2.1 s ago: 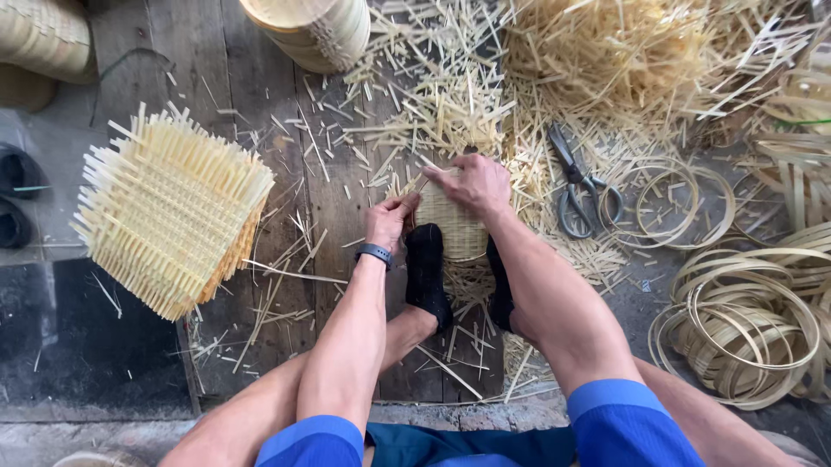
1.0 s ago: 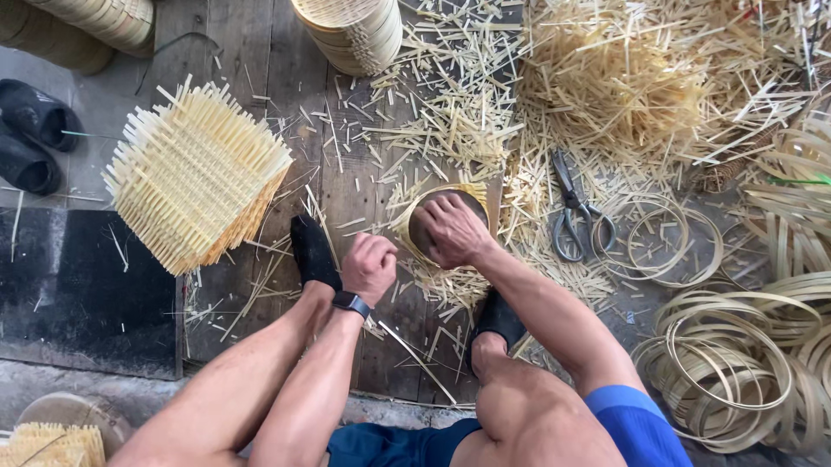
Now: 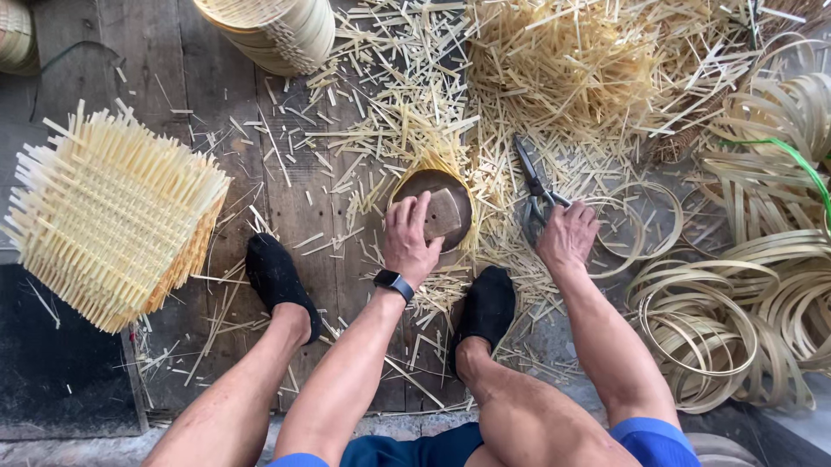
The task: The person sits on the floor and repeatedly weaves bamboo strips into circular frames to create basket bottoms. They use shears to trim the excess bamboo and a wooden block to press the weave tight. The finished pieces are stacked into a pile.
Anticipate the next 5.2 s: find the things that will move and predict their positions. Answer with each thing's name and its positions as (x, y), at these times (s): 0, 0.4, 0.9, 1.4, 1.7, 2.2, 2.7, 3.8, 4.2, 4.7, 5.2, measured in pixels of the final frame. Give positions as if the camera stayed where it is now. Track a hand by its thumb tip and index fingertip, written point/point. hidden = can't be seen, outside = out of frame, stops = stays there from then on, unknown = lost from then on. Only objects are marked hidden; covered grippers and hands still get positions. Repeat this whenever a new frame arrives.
metal shears: (539, 195) (538, 192) (522, 218) (537, 209) (539, 210) (524, 208) (510, 212) (512, 216) (505, 214) (510, 210) (549, 199)
round wooden block with handle: (434, 211) (434, 209) (443, 200) (469, 200) (455, 203) (451, 217) (439, 227) (432, 228) (430, 229) (431, 231) (434, 240)
round woven basket bottom: (432, 205) (433, 203) (441, 186) (472, 184) (457, 190) (452, 209) (439, 218) (431, 220) (431, 224) (432, 228) (435, 236)
left hand: (440, 242)/(425, 195) (439, 237)/(425, 191) (475, 214)/(436, 181) (487, 225)/(469, 182) (472, 232)/(468, 191) (451, 250)/(470, 215) (455, 255)/(442, 197) (453, 251)/(428, 199) (455, 257)/(444, 206) (455, 264)/(457, 221) (413, 213)/(408, 197)
right hand: (549, 233)/(565, 220) (543, 226)/(566, 213) (516, 240)/(542, 225) (531, 225)/(554, 210) (543, 220)/(553, 216) (522, 222)/(547, 202) (515, 227)/(540, 207) (524, 224)/(540, 215) (522, 221)/(534, 217) (528, 217)/(542, 218) (484, 223)/(492, 212)

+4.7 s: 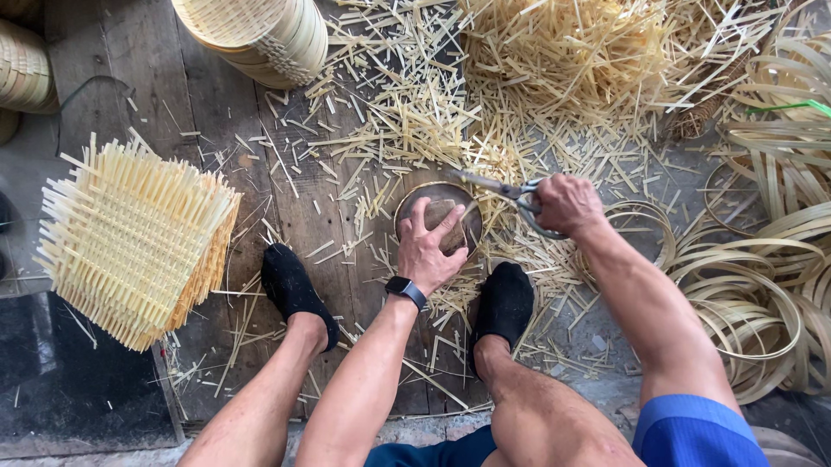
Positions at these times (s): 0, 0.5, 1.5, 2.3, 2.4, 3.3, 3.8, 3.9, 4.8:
metal shears: (513, 193) (549, 178) stops
round wooden block with handle: (438, 221) (443, 229) (448, 242) (440, 237) (441, 236) (498, 224) (530, 206) (529, 208) (532, 199)
round woven basket bottom: (438, 217) (444, 225) (449, 237) (440, 238) (441, 237) (407, 235) (391, 227) (386, 229) outside
left hand: (463, 252)/(462, 209) (421, 203)/(415, 188) (414, 216)/(407, 211) (428, 270)/(433, 272) (430, 270)/(435, 272) (364, 222)/(380, 249) (431, 237)/(409, 218) (433, 243)/(422, 228) (241, 38)/(253, 30)
right hand: (539, 201)/(554, 201) (492, 210)/(500, 198) (479, 225)/(489, 218) (471, 259)/(470, 262) (470, 259)/(468, 261) (506, 242)/(517, 207) (513, 222)/(557, 181) (512, 223)/(557, 181) (517, 216)/(563, 172)

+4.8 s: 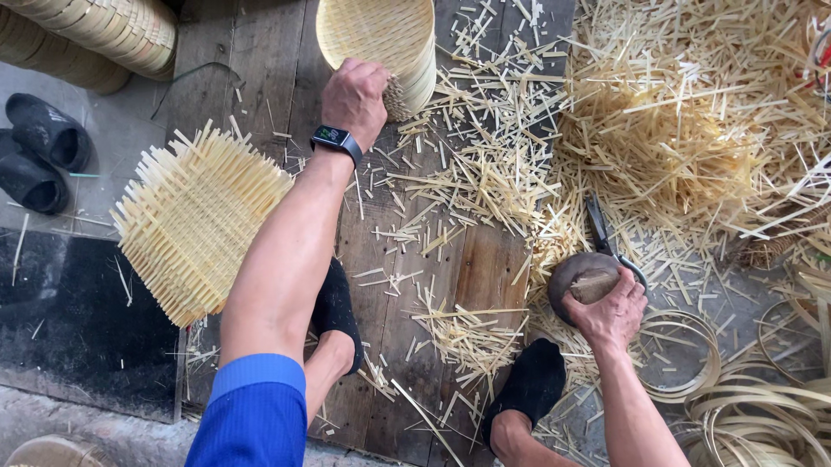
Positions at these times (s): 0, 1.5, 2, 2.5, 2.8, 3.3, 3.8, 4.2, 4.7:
round wooden block with handle: (586, 285) (598, 301) (598, 301) (598, 301) (621, 302) (540, 300) (541, 290) (541, 290) hidden
round woven basket bottom: (375, 26) (389, 61) (389, 62) (404, 30) stops
square woven bamboo mat: (201, 223) (201, 223) (201, 223) (201, 223) (201, 223) (201, 223) (201, 223) (268, 194) (538, 321)
left hand: (374, 79)/(386, 74) (335, 60)/(338, 63) (341, 65)/(339, 62) (332, 70)/(338, 99) (459, 230)/(457, 220) (500, 288)/(502, 281) (405, 241)/(378, 206) (317, 233)/(291, 204) (509, 333)/(518, 329)
right hand: (568, 297)/(624, 269) (452, 27)/(461, 38) (447, 31)/(456, 39) (502, 78)/(520, 96) (616, 340)/(670, 287) (603, 311)/(578, 300) (577, 319)/(576, 310) (574, 337)/(574, 332) (597, 309)/(569, 311)

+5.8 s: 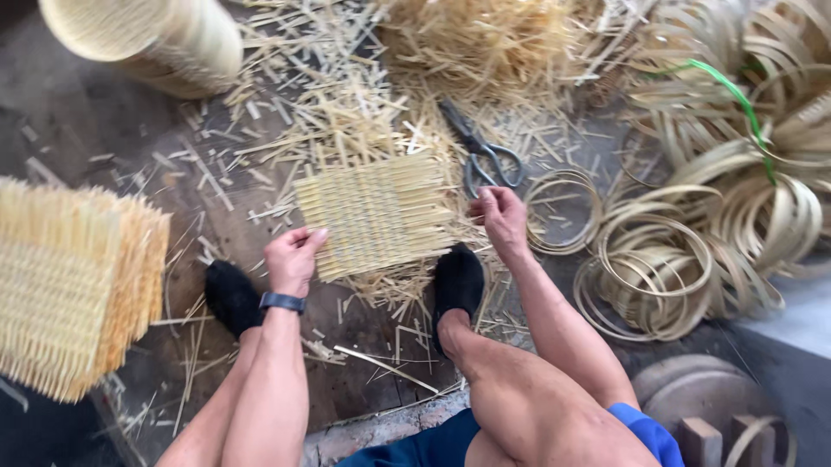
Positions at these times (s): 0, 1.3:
square woven bamboo mat: (374, 217) (401, 214)
left hand: (322, 233)/(317, 229) (347, 203)/(327, 183)
right hand: (481, 196)/(478, 196) (593, 192)/(599, 183)

